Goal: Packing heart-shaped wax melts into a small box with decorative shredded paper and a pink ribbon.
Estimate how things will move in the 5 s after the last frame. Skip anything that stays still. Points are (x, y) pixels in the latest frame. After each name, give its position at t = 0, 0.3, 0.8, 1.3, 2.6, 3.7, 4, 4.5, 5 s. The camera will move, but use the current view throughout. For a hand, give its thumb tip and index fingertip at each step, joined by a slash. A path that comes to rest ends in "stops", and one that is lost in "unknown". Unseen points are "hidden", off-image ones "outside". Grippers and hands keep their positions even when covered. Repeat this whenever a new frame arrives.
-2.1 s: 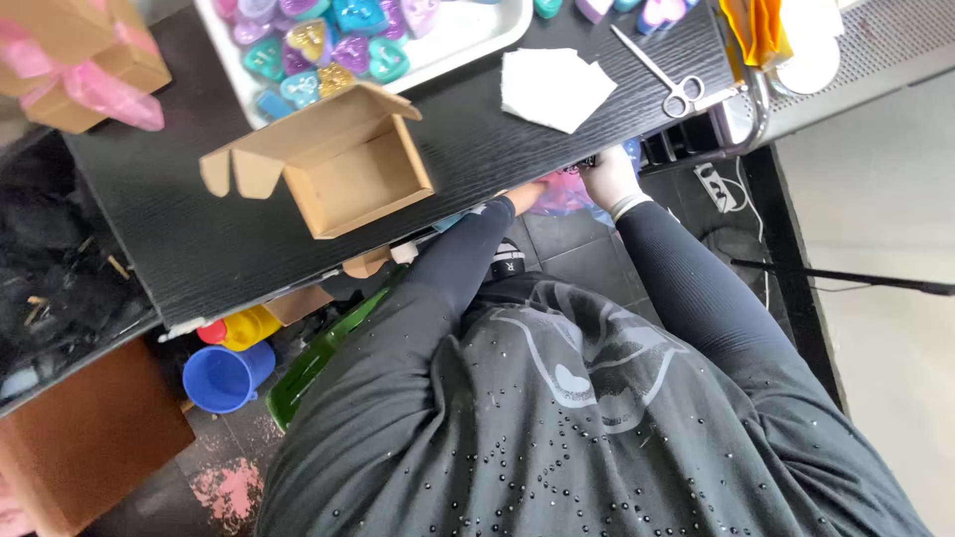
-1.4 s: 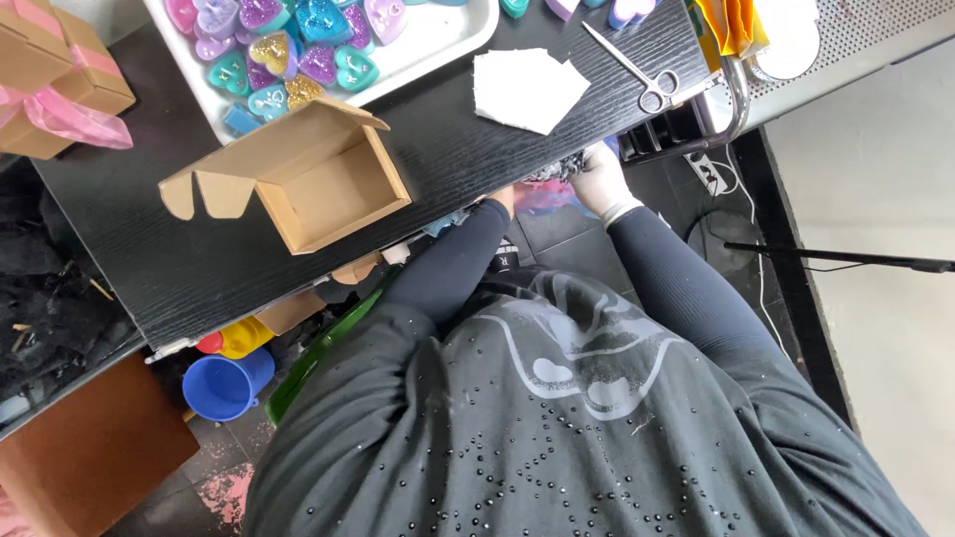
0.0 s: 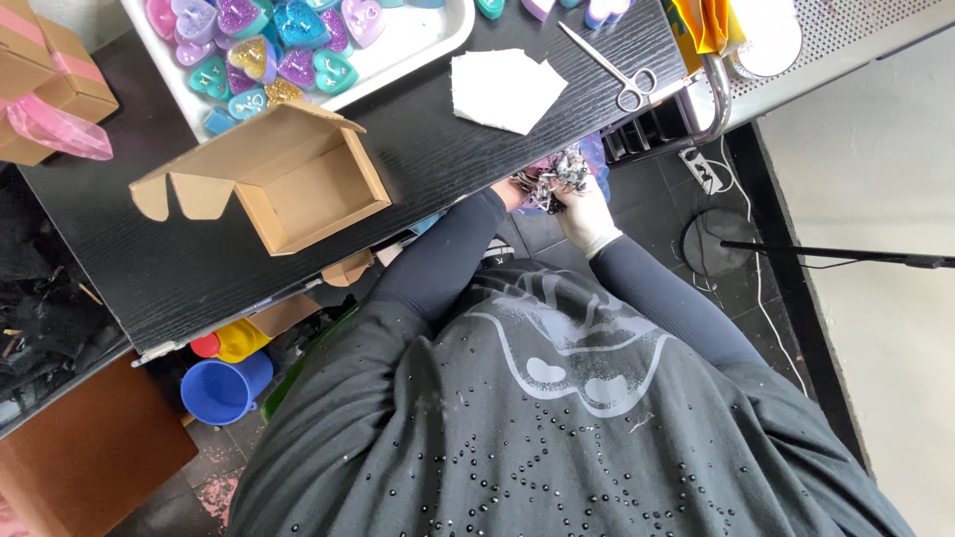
black and white shredded paper: (551, 179) (549, 193) (544, 205) (529, 211) (536, 199) (614, 224) (612, 221) (492, 270) (394, 266)
left hand: (520, 144)/(543, 145) (510, 138)/(536, 140) (494, 149)/(517, 150) (520, 157)/(533, 161) (525, 166)/(539, 182) (516, 160)/(535, 165) (503, 179)/(522, 183) (486, 229)/(533, 187) (409, 258)/(411, 234)
right hand: (550, 183)/(551, 156) (554, 195)/(556, 175) (556, 220)/(552, 206) (545, 229)/(527, 206) (543, 210)/(545, 197) (604, 224)/(598, 203) (603, 217)/(599, 196) (497, 263)/(497, 232) (460, 295)/(460, 256)

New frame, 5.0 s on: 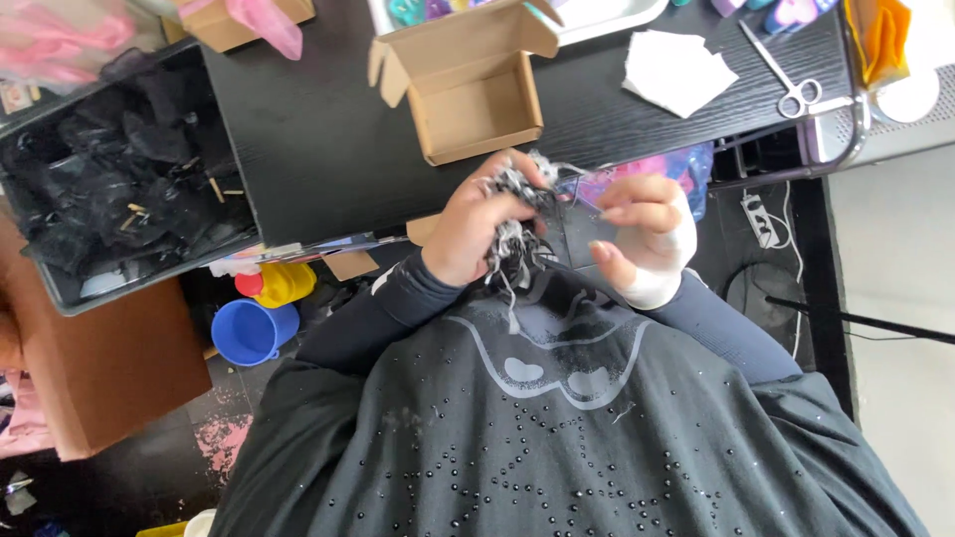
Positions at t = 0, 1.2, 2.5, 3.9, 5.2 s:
black and white shredded paper: (516, 216) (480, 150) (478, 145) (470, 105) (481, 89)
left hand: (532, 212)/(543, 188) (469, 148)/(508, 97) (423, 109)/(482, 77) (482, 134)/(462, 116) (483, 162)/(491, 135)
right hand: (576, 258)/(593, 218) (493, 166)/(461, 138) (497, 178)/(467, 137) (538, 169)/(528, 143) (518, 173)/(496, 138)

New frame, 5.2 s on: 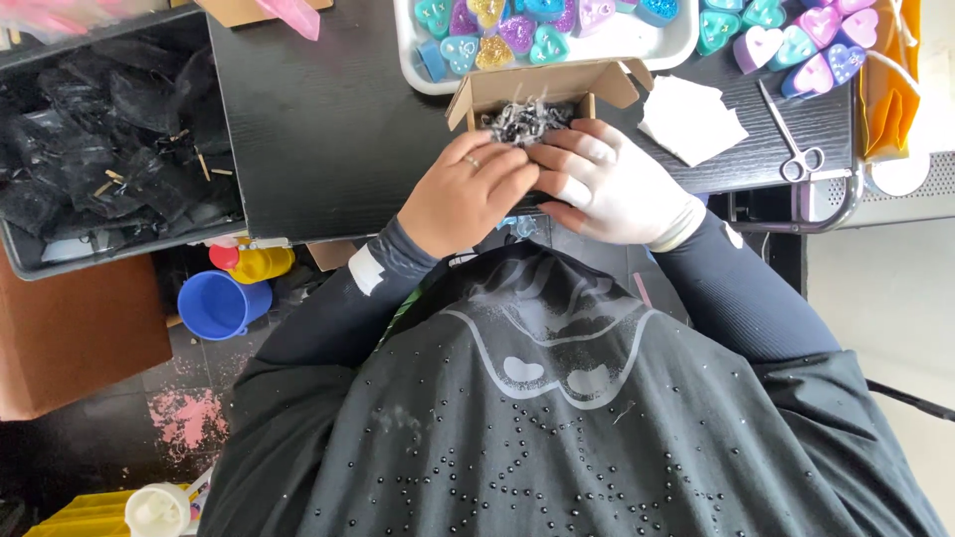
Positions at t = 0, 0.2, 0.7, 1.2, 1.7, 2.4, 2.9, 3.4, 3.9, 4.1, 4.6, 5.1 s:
small open cardboard box: (531, 119) (532, 116) (538, 118) (530, 114) (523, 123) (536, 118) (527, 120) (504, 116) (479, 123) (477, 127) (482, 131) (496, 133)
black and white shredded paper: (525, 122) (526, 120) (529, 124) (528, 125) (522, 126) (530, 122) (522, 127) (514, 126) (482, 126) (481, 130) (494, 131) (497, 139)
left hand: (516, 193)/(529, 169) (520, 190)/(512, 160) (523, 193)/(516, 147) (531, 181)/(502, 163) (516, 173)/(509, 153) (499, 179)/(496, 150) (508, 188)/(487, 168) (489, 180)/(398, 106) (496, 171)/(385, 64) (497, 181)/(395, 61) (504, 177)/(406, 61) (503, 176)/(415, 66)
right hand: (547, 208)/(536, 174) (542, 208)/(535, 162) (554, 198)/(551, 158) (546, 184)/(557, 148) (555, 186)/(552, 150) (544, 192)/(556, 160) (535, 186)/(545, 142) (524, 206)/(530, 162) (459, 229)/(492, 155) (457, 228)/(491, 155) (471, 190)/(526, 173) (459, 204)/(491, 148)

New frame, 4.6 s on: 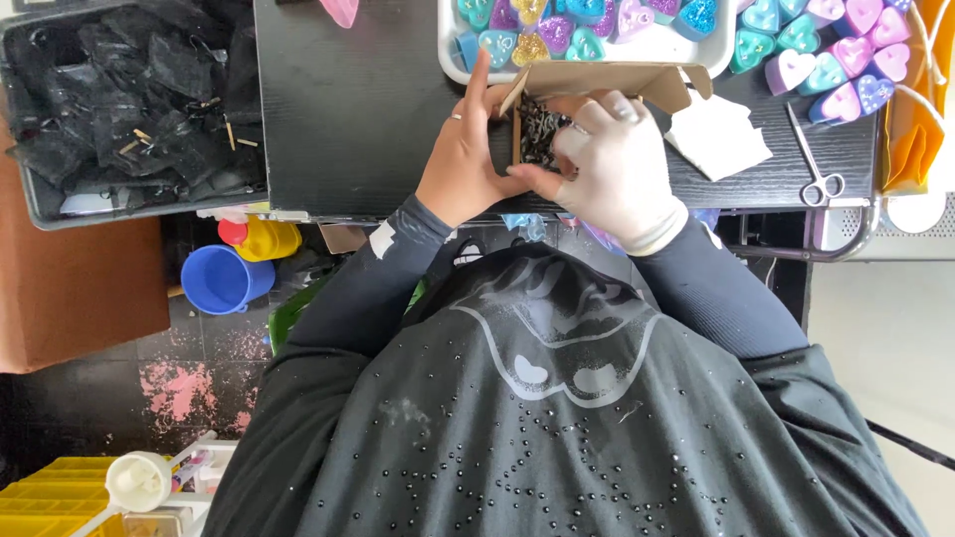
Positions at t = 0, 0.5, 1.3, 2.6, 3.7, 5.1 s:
small open cardboard box: (575, 122) (581, 126) (591, 124) (485, 154) (460, 151) (475, 143)
black and white shredded paper: (540, 131) (541, 140) (585, 127) (496, 141) stops
light blue heart wax melt: hidden hidden hidden hidden (632, 105) (685, 164)
left hand: (548, 177)/(476, 50) (550, 176)/(484, 56) (556, 184)/(489, 51) (456, 223)/(408, 126) (440, 213)/(359, 97) (454, 212)/(375, 94)
right hand: (519, 185)/(575, 175) (503, 198)/(540, 147) (540, 212)/(544, 167) (655, 141)/(663, 142) (614, 128)/(652, 102) unknown

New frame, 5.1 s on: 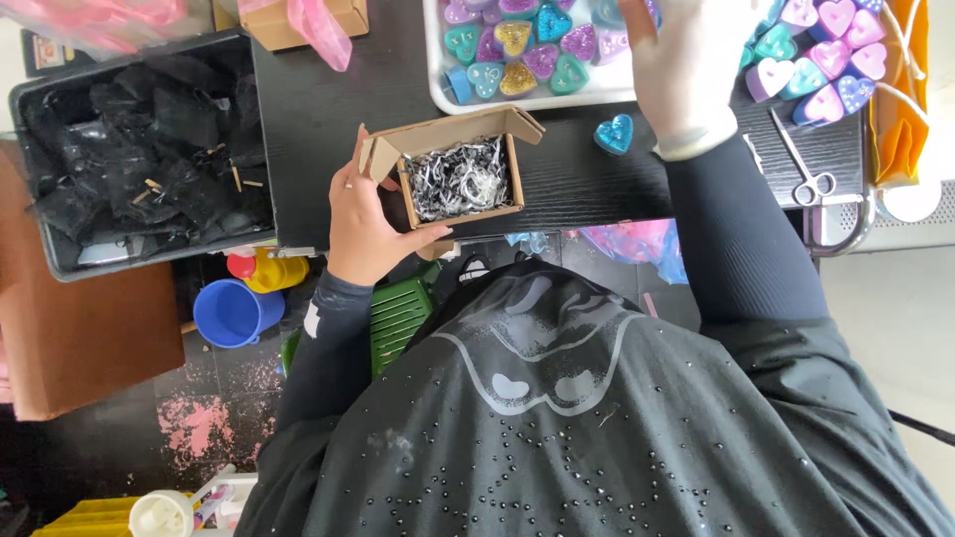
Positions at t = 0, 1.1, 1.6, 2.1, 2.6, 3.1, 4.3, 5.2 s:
small open cardboard box: (460, 172) (501, 149) stops
glittery blue heart wax melt: hidden (638, 142) (628, 155) (648, 191) (629, 227) (625, 219) (629, 238) (588, 217)
white tissue: hidden (712, 148) (698, 156) (733, 155) (642, 218) (672, 272) (621, 197) (656, 178)
left hand: (447, 236)/(362, 134) (627, 209)/(675, 166) (609, 166)/(685, 117) (622, 205)/(669, 150) (636, 247)/(561, 126) (617, 242)/(540, 132) (623, 266)/(649, 198) (558, 223)/(566, 134)

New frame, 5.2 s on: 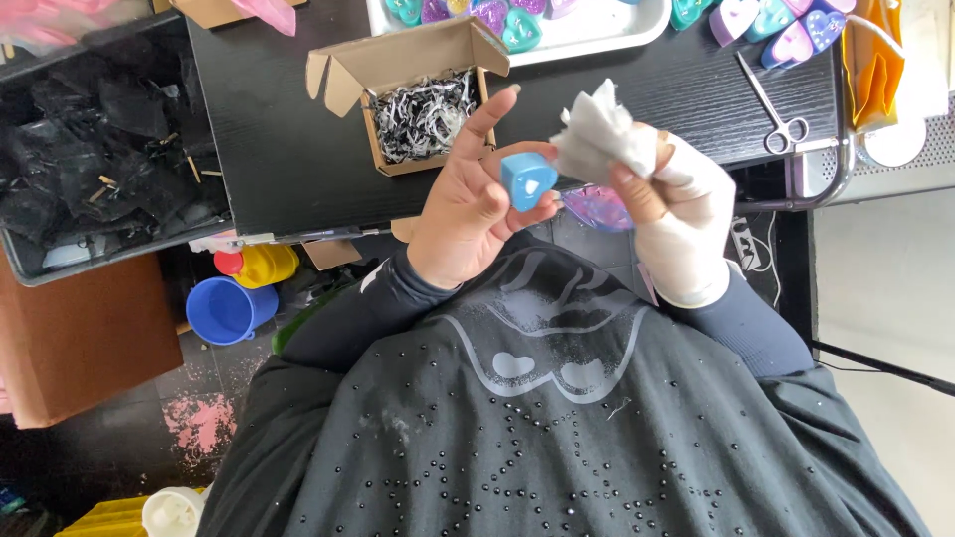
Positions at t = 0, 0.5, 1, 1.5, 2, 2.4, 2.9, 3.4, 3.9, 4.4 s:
glittery blue heart wax melt: (527, 180) (514, 176) (532, 194) (549, 220) (542, 228) (550, 226) (557, 240) (553, 219) (513, 191) (366, 146)
white tissue: (601, 134) (543, 183) (573, 193) (570, 221) (594, 182) (566, 197) (570, 211) (587, 198) (562, 243) (632, 163)
left hand: (493, 189)/(505, 94) (496, 190)/(495, 141) (531, 226)/(494, 160) (553, 235)/(563, 166) (548, 257)/(534, 155) (550, 257)/(523, 122) (552, 265)/(491, 101) (556, 241)/(504, 111) (537, 221)/(497, 112) (397, 167)/(375, 116)
right hand: (612, 172)/(611, 151) (558, 219)/(531, 204) (584, 204)/(568, 174) (576, 226)/(557, 207) (601, 197)/(601, 185) (574, 216)/(560, 189) (584, 247)/(562, 223) (575, 216)/(572, 196) (545, 253)/(547, 231) (651, 161)/(659, 163)

